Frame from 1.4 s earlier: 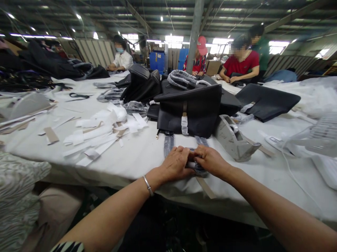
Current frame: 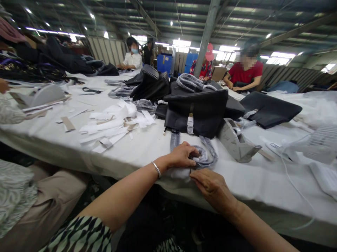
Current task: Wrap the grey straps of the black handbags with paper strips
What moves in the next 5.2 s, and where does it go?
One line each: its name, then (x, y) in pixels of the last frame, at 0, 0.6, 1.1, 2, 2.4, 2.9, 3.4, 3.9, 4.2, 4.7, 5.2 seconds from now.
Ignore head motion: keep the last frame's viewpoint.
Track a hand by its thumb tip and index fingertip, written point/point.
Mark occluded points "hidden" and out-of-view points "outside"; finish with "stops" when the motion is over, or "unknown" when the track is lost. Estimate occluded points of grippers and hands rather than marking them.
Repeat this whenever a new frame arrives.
coiled grey strap: (199, 155) (197, 156) (195, 156) (192, 155) (194, 155) (193, 157) (192, 159) (193, 160) (194, 159) stops
paper strip: (192, 173) (196, 153) (194, 156) (193, 150) (193, 150) (193, 151) (192, 152) (193, 153) (195, 155) (196, 160) (196, 163)
left hand: (195, 165)/(199, 156) (194, 151)/(193, 155) (194, 157)/(193, 158) (192, 151)/(190, 152) (191, 152)/(191, 153) (192, 152)/(191, 153) (193, 151)/(191, 153) (194, 153)/(192, 155) (196, 155)/(195, 157) (197, 162)/(199, 163) (192, 167)/(197, 168)
right hand: (195, 177)/(190, 179) (194, 175)/(187, 176) (197, 160)/(192, 160) (196, 158)/(193, 158) (194, 166)/(190, 158) (196, 162)/(190, 161) (196, 160)/(195, 157) (196, 160)/(195, 164) (198, 162)/(195, 164) (199, 167)/(196, 164) (199, 167)/(198, 164)

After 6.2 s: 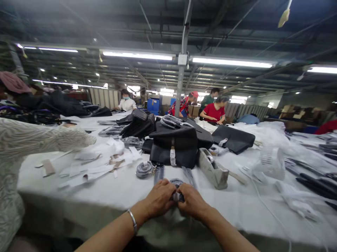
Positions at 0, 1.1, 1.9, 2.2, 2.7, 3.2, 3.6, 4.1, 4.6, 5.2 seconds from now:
left hand: (171, 202)/(173, 195) (173, 200)/(175, 194) (173, 200)/(176, 193) (174, 200)/(175, 193) (175, 202)/(174, 194) (172, 201)/(174, 195) (172, 200)/(173, 195) (173, 200)/(174, 194) (173, 200)/(174, 194) (175, 196)/(174, 194)
right hand: (179, 202)/(176, 195) (217, 162)/(219, 167) (232, 175)/(233, 178) (220, 184)/(224, 188) (174, 199)/(174, 202) (176, 202)/(174, 206) (174, 192)/(175, 194) (175, 198)/(175, 203) (176, 198)/(175, 205) (177, 201)/(175, 205)

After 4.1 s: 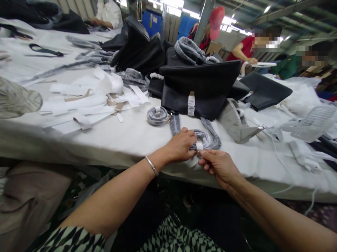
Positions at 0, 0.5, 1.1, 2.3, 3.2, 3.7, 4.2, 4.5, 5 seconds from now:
coiled grey strap: (199, 139) (199, 140) (200, 140) (199, 128) (198, 124) (194, 123) (205, 131) (210, 135) (206, 147)
paper strip: (200, 146) (199, 145) (200, 146) (200, 127) (199, 123) (194, 121) (203, 133) (205, 139) (205, 152)
left hand: (195, 151)/(196, 146) (196, 151)/(196, 146) (199, 148)/(195, 145) (205, 131)/(196, 133) (202, 123)/(195, 128) (196, 121)/(194, 127) (208, 135)/(200, 136) (208, 146)/(203, 143) (205, 159)/(204, 154)
right hand: (200, 150)/(198, 154) (199, 149)/(200, 156) (201, 153)/(201, 157) (206, 149)/(204, 151) (206, 126)/(204, 132) (200, 122)/(199, 132) (216, 141)/(208, 139) (212, 140)/(202, 141) (241, 153)/(236, 157)

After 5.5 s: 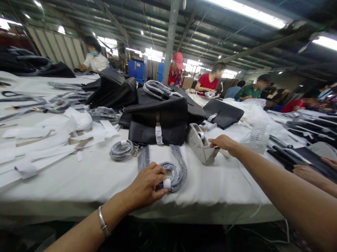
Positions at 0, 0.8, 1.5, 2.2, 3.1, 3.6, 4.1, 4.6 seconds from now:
coiled grey strap: (167, 176) (167, 175) (165, 174) (166, 175) (167, 175) (163, 170) (158, 163) (166, 172)
paper strip: (167, 183) (166, 182) (166, 181) (167, 182) (167, 183) (159, 175) (155, 166) (163, 178)
left hand: (166, 190)/(167, 184) (167, 190)/(168, 183) (167, 189)/(167, 179) (164, 189)/(165, 185) (165, 191)/(167, 181) (161, 183)/(159, 171) (155, 173)/(155, 165) (162, 187)/(165, 176)
right hand: (208, 142)/(211, 146) (214, 156)/(217, 161) (166, 185)/(164, 191) (168, 188)/(165, 193) (168, 193)/(166, 202) (160, 182)/(161, 188) (156, 170)/(161, 176) (184, 176)/(184, 180)

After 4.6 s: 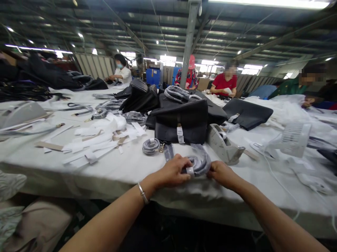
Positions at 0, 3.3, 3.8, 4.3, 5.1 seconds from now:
black handbag with wrapped handles: (173, 101) hidden hidden hidden (175, 121)
coiled grey strap: (192, 165) hidden hidden hidden (233, 124)
coiled grey strap with gold clasp: (151, 146) (133, 145) hidden hidden (150, 215)
left hand: (189, 178)/(191, 169) (136, 152)/(136, 146) (188, 130)/(183, 125) (192, 161)/(189, 162) (146, 218)/(151, 214)

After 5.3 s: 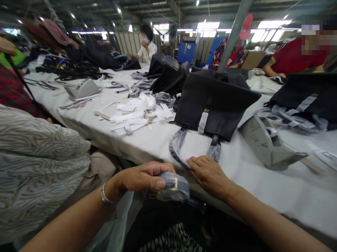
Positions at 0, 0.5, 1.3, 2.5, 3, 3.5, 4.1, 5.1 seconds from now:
coiled grey strap with gold clasp: (173, 188) (178, 191) (174, 168) (180, 155) (178, 151) hidden hidden hidden
left hand: (165, 187)/(172, 186) (180, 192)/(178, 190) (173, 177)/(172, 170) (176, 159)/(177, 154) (176, 157)/(176, 154) (189, 192)/(187, 188) (184, 186)/(185, 183) (179, 188)/(178, 183)
right hand: (190, 170)/(186, 163) (192, 172)/(200, 174) (221, 180)/(220, 188) (249, 168)/(249, 168) (250, 162)/(242, 158) (236, 166)/(215, 162) (221, 134)/(212, 134) (219, 135)/(201, 129)

